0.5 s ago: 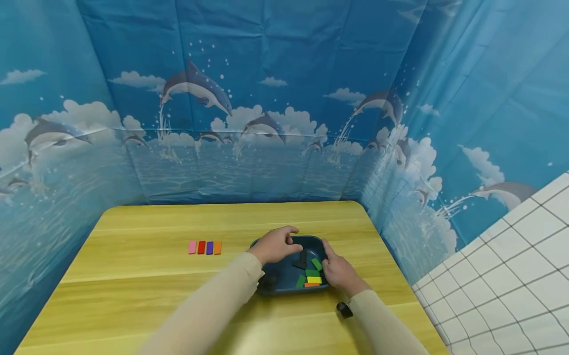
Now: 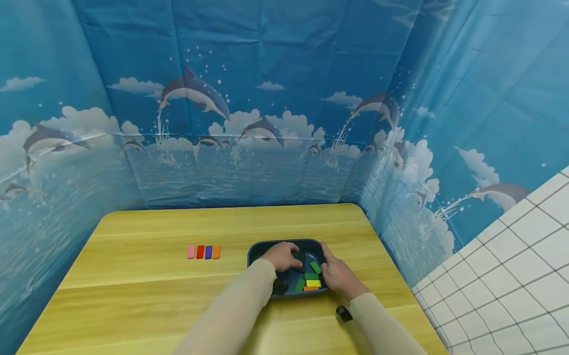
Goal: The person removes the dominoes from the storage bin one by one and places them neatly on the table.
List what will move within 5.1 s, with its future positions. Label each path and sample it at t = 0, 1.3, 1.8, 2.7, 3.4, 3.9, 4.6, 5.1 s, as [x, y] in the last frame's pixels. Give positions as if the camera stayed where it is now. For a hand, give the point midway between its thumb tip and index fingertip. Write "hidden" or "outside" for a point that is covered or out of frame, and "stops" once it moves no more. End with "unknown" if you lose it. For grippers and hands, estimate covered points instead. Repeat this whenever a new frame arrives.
black domino: [299, 269] [299, 270] [299, 270] [296, 272] [280, 245] [216, 236] [176, 254] [178, 252]
left hand: [310, 257] [306, 271] [309, 271] [303, 271] [287, 243] [227, 229] [185, 249] [187, 247]

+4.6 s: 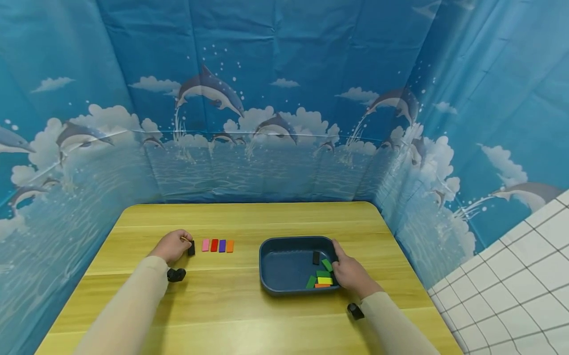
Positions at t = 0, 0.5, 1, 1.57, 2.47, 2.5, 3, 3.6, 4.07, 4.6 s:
left hand: [200, 243] [202, 241] [204, 244] [206, 242] [207, 244] [207, 243] [229, 218] [320, 244] [333, 258] [338, 266]

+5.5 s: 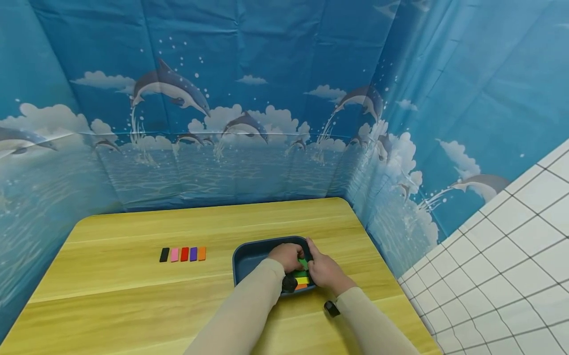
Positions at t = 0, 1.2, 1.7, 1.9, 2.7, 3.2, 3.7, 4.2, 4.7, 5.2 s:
green domino: [303, 263] [301, 261] [300, 264] [301, 265] [297, 247] [240, 235] [197, 266] [200, 272] stops
left hand: [313, 263] [311, 263] [312, 266] [312, 267] [308, 242] [251, 230] [207, 258] [208, 266] [209, 269] [210, 264]

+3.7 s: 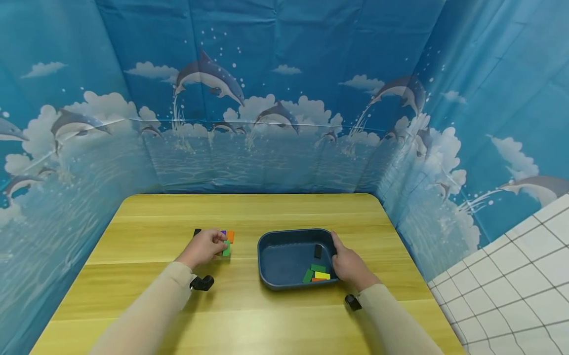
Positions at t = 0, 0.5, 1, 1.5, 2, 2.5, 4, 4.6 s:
left hand: [236, 244] [236, 251] [237, 253] [238, 249] [291, 232] [328, 244] [325, 254] [324, 255]

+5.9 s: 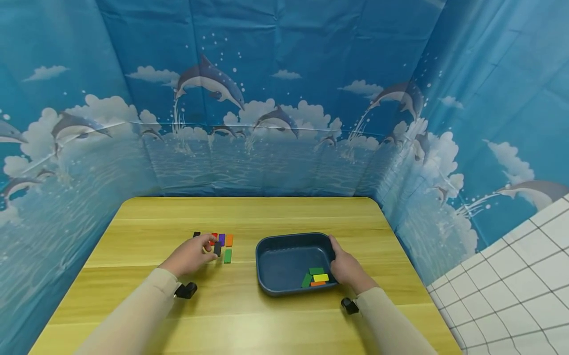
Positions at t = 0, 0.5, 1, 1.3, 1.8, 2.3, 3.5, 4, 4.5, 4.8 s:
left hand: [228, 249] [226, 259] [228, 258] [228, 257] [228, 252] [300, 247] [329, 275] [324, 274] stops

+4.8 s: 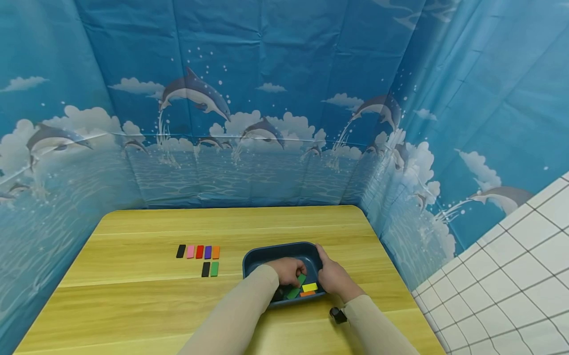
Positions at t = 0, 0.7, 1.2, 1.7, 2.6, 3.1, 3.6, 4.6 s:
green domino: [301, 279] [300, 275] [300, 271] [300, 271] [299, 269] [299, 270] [299, 270] [263, 245]
left hand: [312, 281] [311, 275] [310, 271] [310, 271] [310, 270] [310, 271] [310, 271] [274, 247]

